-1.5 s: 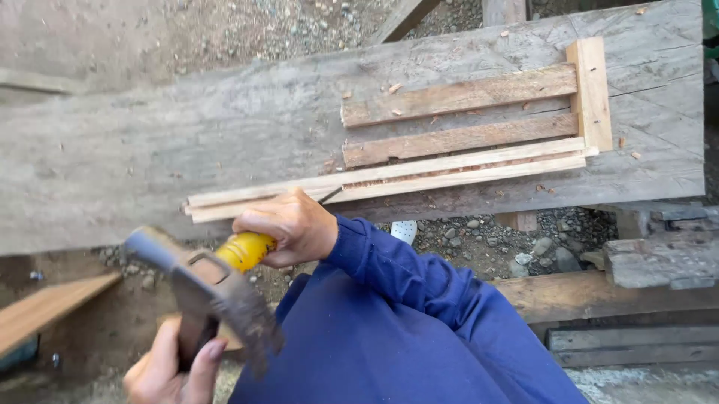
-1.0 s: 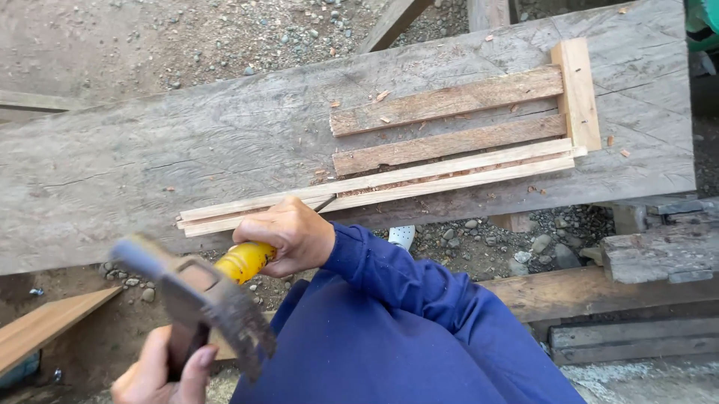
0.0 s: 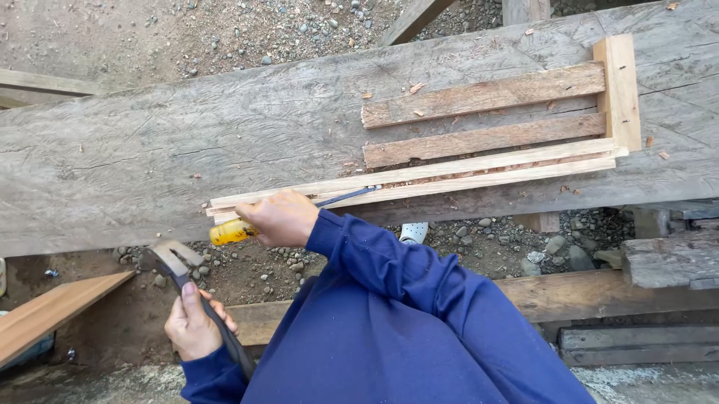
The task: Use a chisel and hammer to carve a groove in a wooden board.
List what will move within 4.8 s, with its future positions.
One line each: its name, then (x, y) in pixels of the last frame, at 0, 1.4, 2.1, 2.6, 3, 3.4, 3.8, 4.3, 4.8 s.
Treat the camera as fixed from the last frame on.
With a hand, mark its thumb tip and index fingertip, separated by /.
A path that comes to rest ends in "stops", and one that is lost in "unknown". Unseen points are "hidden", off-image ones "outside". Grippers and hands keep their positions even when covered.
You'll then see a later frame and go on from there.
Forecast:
claw hammer: (200, 301) (223, 294) (118, 357) (103, 341) (184, 319) (209, 312) (190, 311) (211, 268) (248, 251)
yellow-handled chisel: (281, 218) (270, 252) (280, 240) (284, 234) (289, 237) (292, 236) (291, 231) (281, 226) (282, 219)
left hand: (186, 284)/(207, 297) (212, 281)/(225, 278) (133, 351)/(162, 329) (135, 381)/(166, 384) (205, 344)/(203, 343) (217, 340)/(204, 329) (220, 336)/(222, 325) (219, 265)/(229, 281) (261, 252)/(250, 265)
right hand: (252, 238)/(239, 214) (261, 273)/(246, 250) (271, 259)/(258, 237) (271, 256)/(259, 232) (278, 257)/(266, 236) (280, 251)/(268, 228) (278, 250)/(271, 228) (264, 242)/(255, 223) (263, 233)/(247, 213)

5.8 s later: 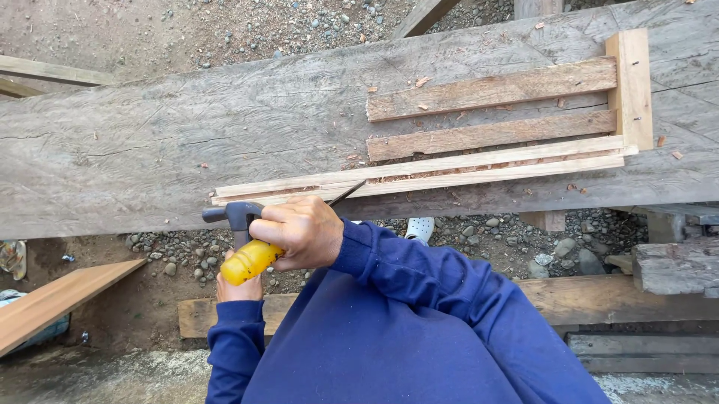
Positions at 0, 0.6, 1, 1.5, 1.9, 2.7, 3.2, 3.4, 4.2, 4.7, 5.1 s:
claw hammer: (243, 233) (244, 237) (250, 239) (253, 237) (252, 238) (251, 239) (325, 233) (397, 257) (342, 248) (341, 254) (320, 234)
yellow-handled chisel: (283, 240) (424, 159) (428, 166) (455, 174) (475, 168) (448, 176) (426, 174) (418, 155) (400, 111) (395, 124) (378, 117)
left hand: (257, 259)/(242, 255) (257, 242)/(246, 262) (260, 241)/(253, 261) (263, 241)/(253, 259) (264, 242)/(254, 260) (260, 242)/(255, 260) (324, 284)/(277, 247) (388, 298)/(359, 212) (354, 284)/(319, 220) (342, 293)/(303, 217) (326, 277)/(283, 211)
right hand: (267, 256)/(266, 236) (404, 151)/(419, 142) (409, 155)/(425, 146) (450, 167)/(459, 157) (496, 155)/(494, 146) (441, 164)/(448, 155) (397, 171)/(404, 166) (397, 166)/(404, 161) (410, 193)/(416, 186) (416, 217)/(422, 208) (409, 222)/(415, 214)

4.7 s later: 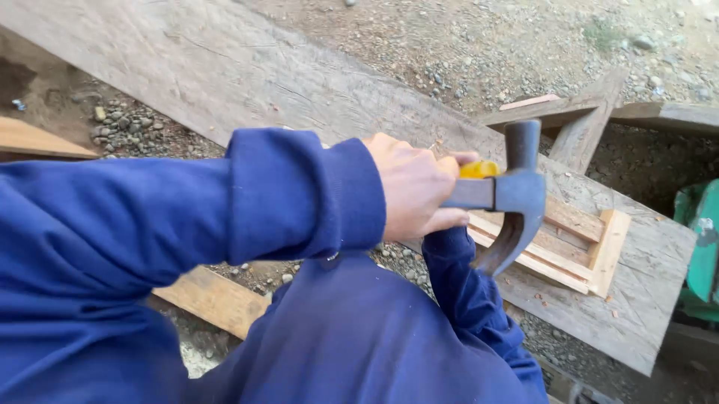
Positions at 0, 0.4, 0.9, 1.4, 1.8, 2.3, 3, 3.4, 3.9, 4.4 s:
claw hammer: (477, 193) (460, 177) (477, 163) (489, 152) (459, 167) (279, 178) (264, 198) (274, 171) (266, 176) (265, 179)
yellow-handled chisel: (470, 171) (462, 159) hidden hidden hidden (393, 183) (336, 169) (331, 183) (334, 195) (339, 198)
left hand: (463, 218)/(459, 160) (447, 207)/(434, 154) (466, 196)/(433, 155) (476, 193)/(450, 136) (448, 197)/(408, 167) (290, 190)/(265, 197) (277, 204)/(249, 212) (265, 214)/(253, 212) (258, 211)/(249, 203) (260, 212)/(250, 204)
right hand: (442, 245)/(452, 240) (436, 246)/(446, 241) (430, 250)/(441, 243) (433, 173)/(446, 162) (434, 169)/(448, 158) (376, 171)/(386, 164) (313, 170)/(328, 155) (313, 178)/(322, 161) (311, 197)/(328, 178) (316, 204)/(334, 183)

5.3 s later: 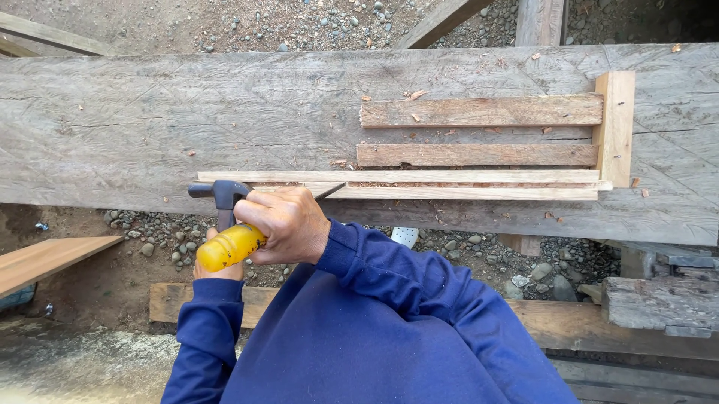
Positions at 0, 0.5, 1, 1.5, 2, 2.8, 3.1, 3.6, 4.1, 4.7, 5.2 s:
claw hammer: (226, 213) (225, 211) (165, 247) (126, 285) (107, 292) (181, 265) (181, 282) (172, 242) (231, 230) (222, 211) (220, 214)
yellow-handled chisel: (267, 230) (274, 220) (283, 210) (268, 204) (273, 206) (280, 204) (273, 206) (270, 201) (263, 196) (257, 226) (264, 229)
left hand: (243, 239)/(226, 237) (237, 239)/(222, 238) (166, 251)/(180, 258) (136, 326)/(118, 320) (185, 307)/(176, 293) (197, 305)/(169, 296) (173, 314)/(156, 290) (182, 243)/(193, 261) (242, 236)/(230, 253) (234, 242)/(227, 234) (231, 239)/(223, 231)
right hand: (250, 249)/(245, 221) (252, 233)/(252, 210) (262, 227)/(261, 200) (245, 223)/(247, 189) (252, 226)/(253, 196) (248, 223)/(260, 193) (255, 224)/(255, 196) (253, 216)/(253, 193) (239, 203)/(239, 190) (232, 241)/(238, 219) (240, 244)/(242, 222)

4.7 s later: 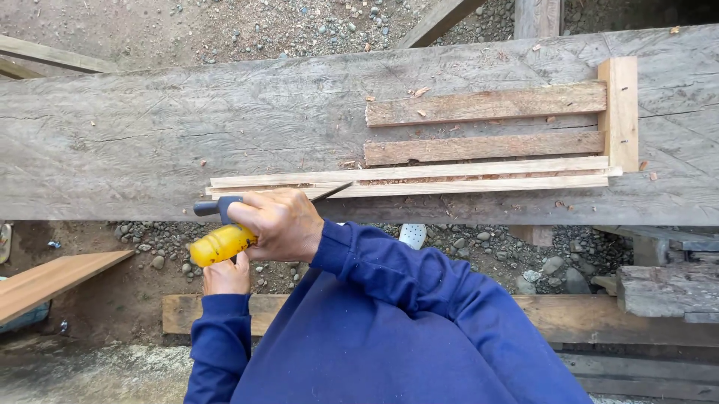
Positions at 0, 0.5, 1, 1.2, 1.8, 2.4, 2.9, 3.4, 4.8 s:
claw hammer: (228, 218) (226, 220) (226, 224) (223, 233) (209, 289) (150, 304) (135, 305) (138, 308) (244, 238)
yellow-handled chisel: (264, 228) (271, 230) (275, 232) (281, 225) (282, 218) (279, 213) (282, 209) (283, 213) (267, 203)
left hand: (241, 248)/(234, 240) (238, 245)/(230, 237) (236, 251)/(228, 250) (232, 243)/(235, 261) (222, 314)/(204, 304) (156, 336)/(151, 322) (196, 365)/(199, 350) (157, 322)/(147, 295) (257, 240)/(243, 255)
right hand: (240, 243)/(245, 221) (248, 246)/(249, 224) (255, 252)/(254, 226) (261, 243)/(264, 217) (250, 227)/(261, 207) (258, 230)/(258, 209) (260, 224)/(264, 201) (267, 223)/(268, 203) (250, 216)/(249, 198)

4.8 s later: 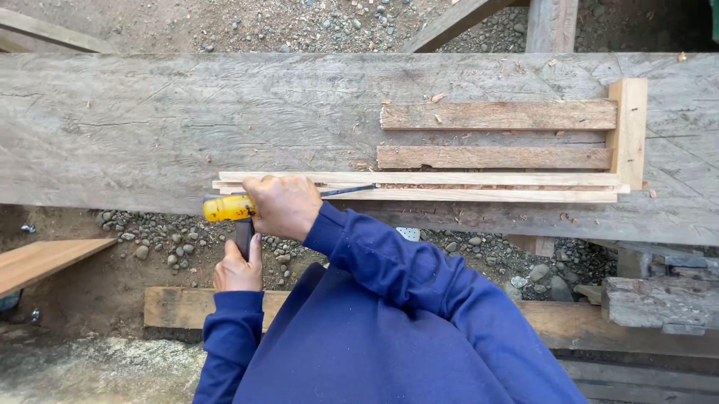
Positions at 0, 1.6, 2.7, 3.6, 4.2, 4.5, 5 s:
claw hammer: (244, 236) (237, 212) (249, 198) (269, 256) (268, 246) (155, 298) (128, 269)
yellow-handled chisel: (275, 201) (291, 222) (307, 202) (333, 179) (349, 166) (335, 167) (325, 151)
left hand: (258, 238)/(241, 253) (256, 239)/(243, 238) (236, 226)/(236, 201) (272, 281)/(247, 255) (290, 278)/(253, 268) (199, 363)/(192, 310) (181, 319)/(163, 295)
right hand: (258, 214)/(258, 196) (273, 239)/(271, 214) (277, 224)/(274, 193) (298, 195)/(298, 187) (322, 171)/(322, 160) (314, 176)/(312, 159) (306, 166)/(314, 150)

